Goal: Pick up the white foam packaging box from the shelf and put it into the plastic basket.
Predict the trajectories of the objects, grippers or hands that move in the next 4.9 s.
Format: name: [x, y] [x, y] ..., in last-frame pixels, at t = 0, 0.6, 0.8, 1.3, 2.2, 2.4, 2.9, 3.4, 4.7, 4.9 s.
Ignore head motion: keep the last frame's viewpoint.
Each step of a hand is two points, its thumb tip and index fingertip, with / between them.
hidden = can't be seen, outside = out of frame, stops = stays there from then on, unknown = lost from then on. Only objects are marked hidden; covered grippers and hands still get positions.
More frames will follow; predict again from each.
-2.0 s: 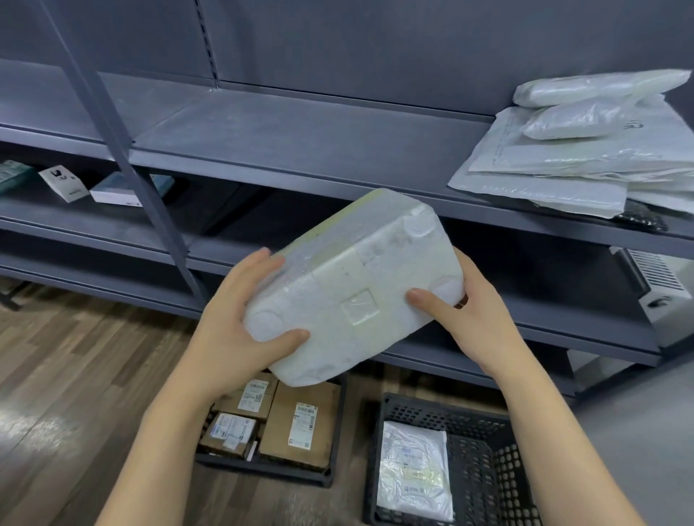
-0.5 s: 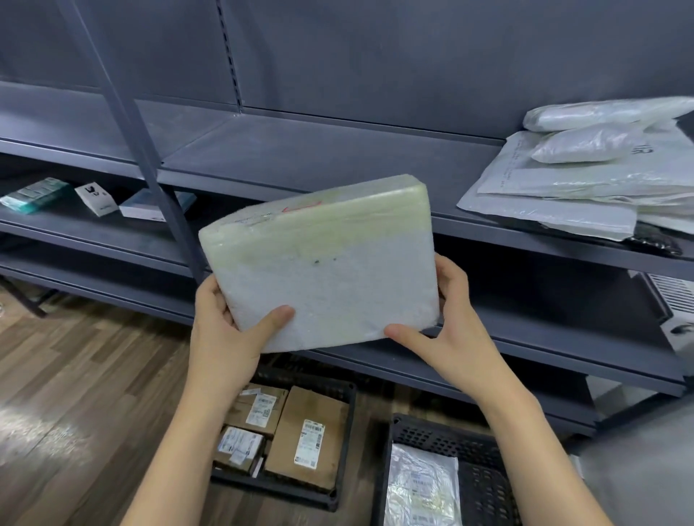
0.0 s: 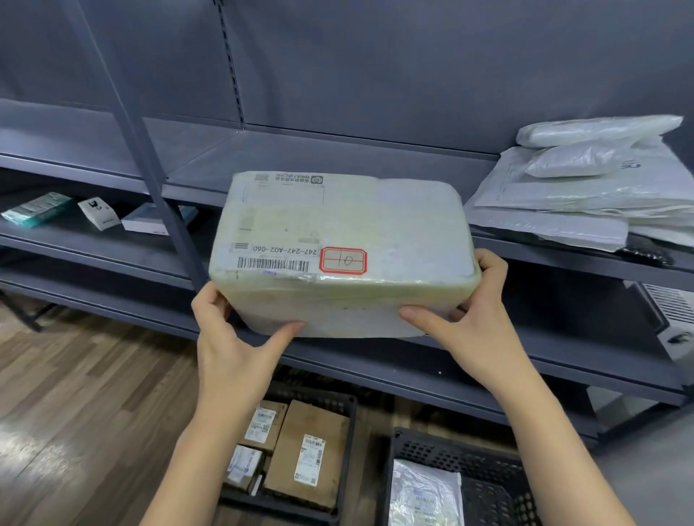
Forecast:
white foam box: [344, 249] [363, 263] [367, 275] [370, 296] [370, 280] [355, 261] [384, 278] [375, 327] [362, 292] [356, 278]
left hand: [304, 328]/[235, 277] [257, 307]/[252, 269] [253, 322]/[242, 235] [294, 364]/[278, 223] [360, 372]/[338, 270] [358, 351]/[323, 262] [318, 325]/[335, 260] [336, 356]/[340, 258] [334, 350]/[317, 267] [323, 337]/[311, 258]
right hand: [406, 316]/[458, 250] [418, 318]/[490, 235] [426, 325]/[492, 233] [432, 331]/[495, 239] [418, 325]/[425, 255] [387, 356]/[393, 265] [418, 337]/[432, 258] [425, 350]/[421, 285] [406, 363]/[461, 259] [400, 330]/[441, 251]

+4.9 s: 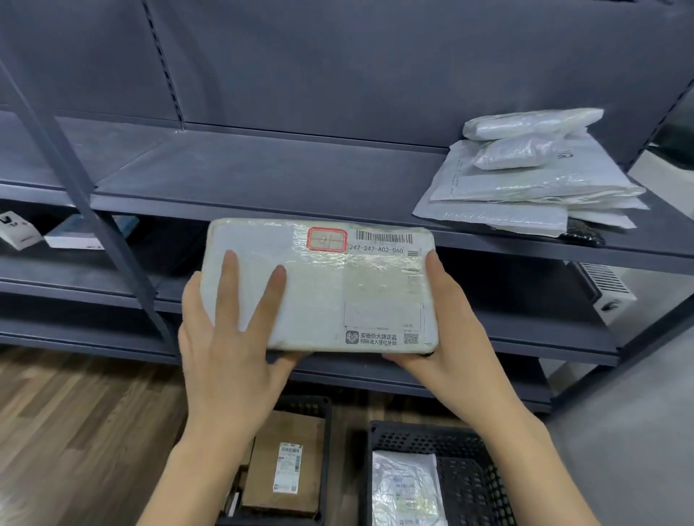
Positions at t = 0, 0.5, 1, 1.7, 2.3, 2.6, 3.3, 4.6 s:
white foam box: [321, 286] [278, 299] [204, 407] [244, 424] [163, 448] [191, 449] [195, 461] [194, 475]
left hand: [292, 351]/[271, 270] [251, 359]/[227, 284] [189, 460]/[166, 394] [230, 483]/[214, 418] [136, 490]/[143, 437] [170, 482]/[176, 437] [174, 492]/[179, 455] [161, 515]/[167, 478]
right hand: [370, 337]/[404, 252] [337, 343]/[384, 256] [245, 454]/[280, 367] [284, 455]/[296, 382] [182, 476]/[211, 422] [212, 479]/[235, 429] [218, 480]/[237, 444] [204, 504]/[237, 464]

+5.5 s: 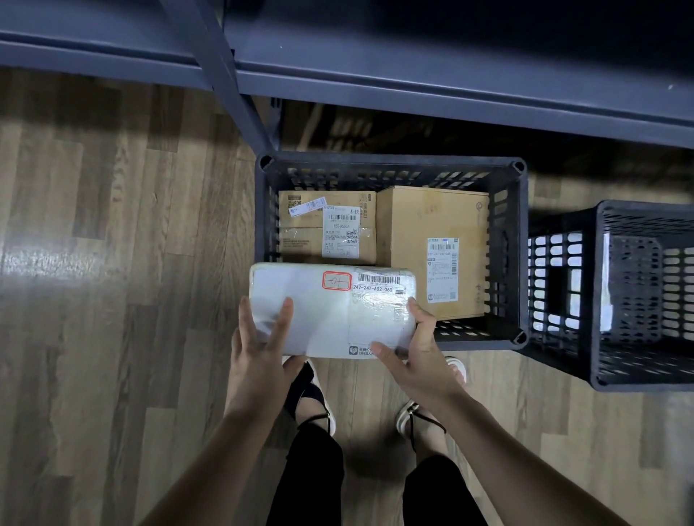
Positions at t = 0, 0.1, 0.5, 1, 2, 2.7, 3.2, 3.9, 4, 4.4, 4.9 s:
white foam box: [332, 310] [331, 311] [331, 310] [332, 254] [341, 257] [309, 233] stops
left hand: [303, 358]/[290, 298] [300, 361]/[289, 301] [304, 359]/[292, 301] [316, 307]/[284, 252] [318, 327]/[285, 257] [271, 316]/[270, 268] [280, 307]/[275, 259] [279, 333]/[276, 290] [269, 326]/[258, 281] [97, 226]/[80, 150] unknown
right hand: [370, 351]/[396, 305] [373, 343]/[401, 298] [374, 344]/[407, 295] [391, 279]/[411, 228] [361, 245]/[402, 200] [309, 273]/[323, 208] [331, 297]/[310, 247] [355, 315]/[327, 267] [363, 305]/[331, 252] [382, 270]/[370, 122] unknown

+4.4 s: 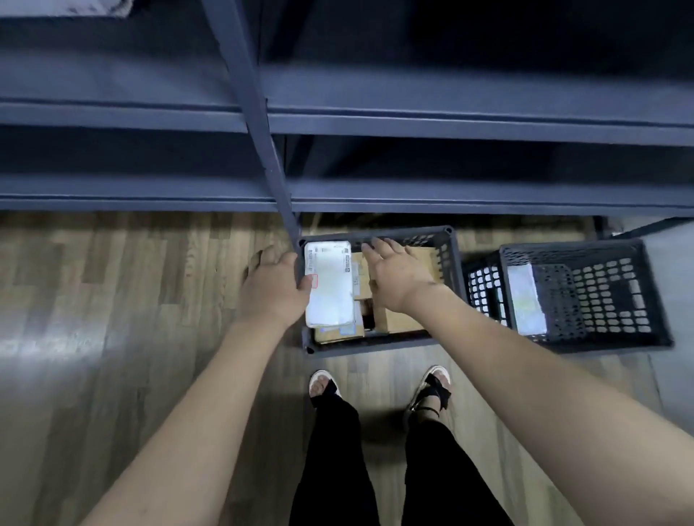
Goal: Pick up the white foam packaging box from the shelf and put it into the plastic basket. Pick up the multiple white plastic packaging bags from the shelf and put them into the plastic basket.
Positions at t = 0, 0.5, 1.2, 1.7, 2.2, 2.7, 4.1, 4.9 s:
left hand: [308, 271]/[292, 254] [427, 334]/[410, 300] outside outside outside outside outside outside
right hand: [374, 278]/[365, 237] [504, 368]/[511, 313] outside outside outside outside outside outside

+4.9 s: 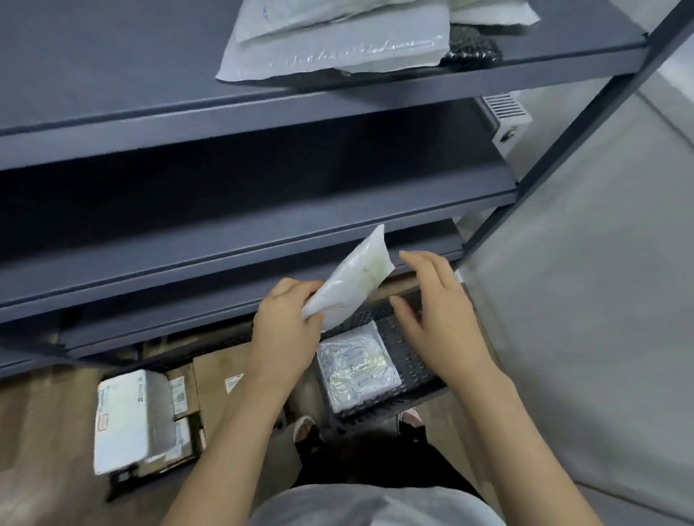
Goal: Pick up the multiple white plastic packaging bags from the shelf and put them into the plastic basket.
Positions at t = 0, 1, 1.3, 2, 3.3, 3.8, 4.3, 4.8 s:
small white plastic mailer bag with blue sticker: [350, 280] [472, 295] [484, 290] [504, 265] [493, 292] [512, 247] [452, 302] [405, 365]
left hand: [310, 311]/[329, 286] [403, 338]/[410, 308] [430, 325]/[433, 304] [501, 307]/[469, 275] [451, 299]/[447, 285] [471, 311]/[461, 274] [435, 359]/[399, 323] [381, 409]/[355, 379]
right hand: [396, 298]/[400, 254] [539, 292]/[514, 271] [535, 288]/[519, 264] [539, 273]/[528, 254] [542, 258]/[513, 244] [552, 259]/[551, 224] [499, 301]/[481, 280] [444, 371]/[429, 361]

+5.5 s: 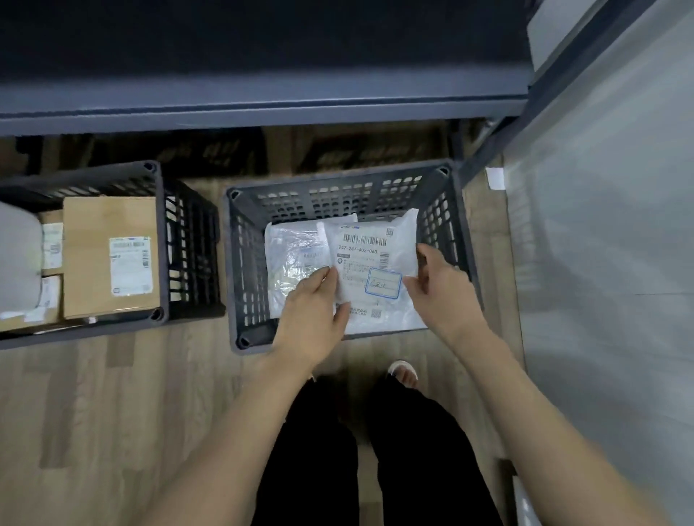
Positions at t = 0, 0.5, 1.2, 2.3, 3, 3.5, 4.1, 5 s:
small white plastic mailer bag with blue sticker: [372, 271] [384, 249] [372, 235] [373, 235] [371, 236] [375, 235] [375, 235] hidden
left hand: [345, 302]/[332, 267] [375, 270]/[369, 229] [372, 260]/[368, 227] [370, 259]/[375, 237] [372, 258]/[366, 226] [344, 257]/[331, 221] unknown
right hand: [407, 276]/[411, 250] [402, 252]/[404, 241] [375, 251]/[379, 220] [388, 270]/[379, 244] [386, 251]/[381, 221] [398, 258]/[384, 217] unknown

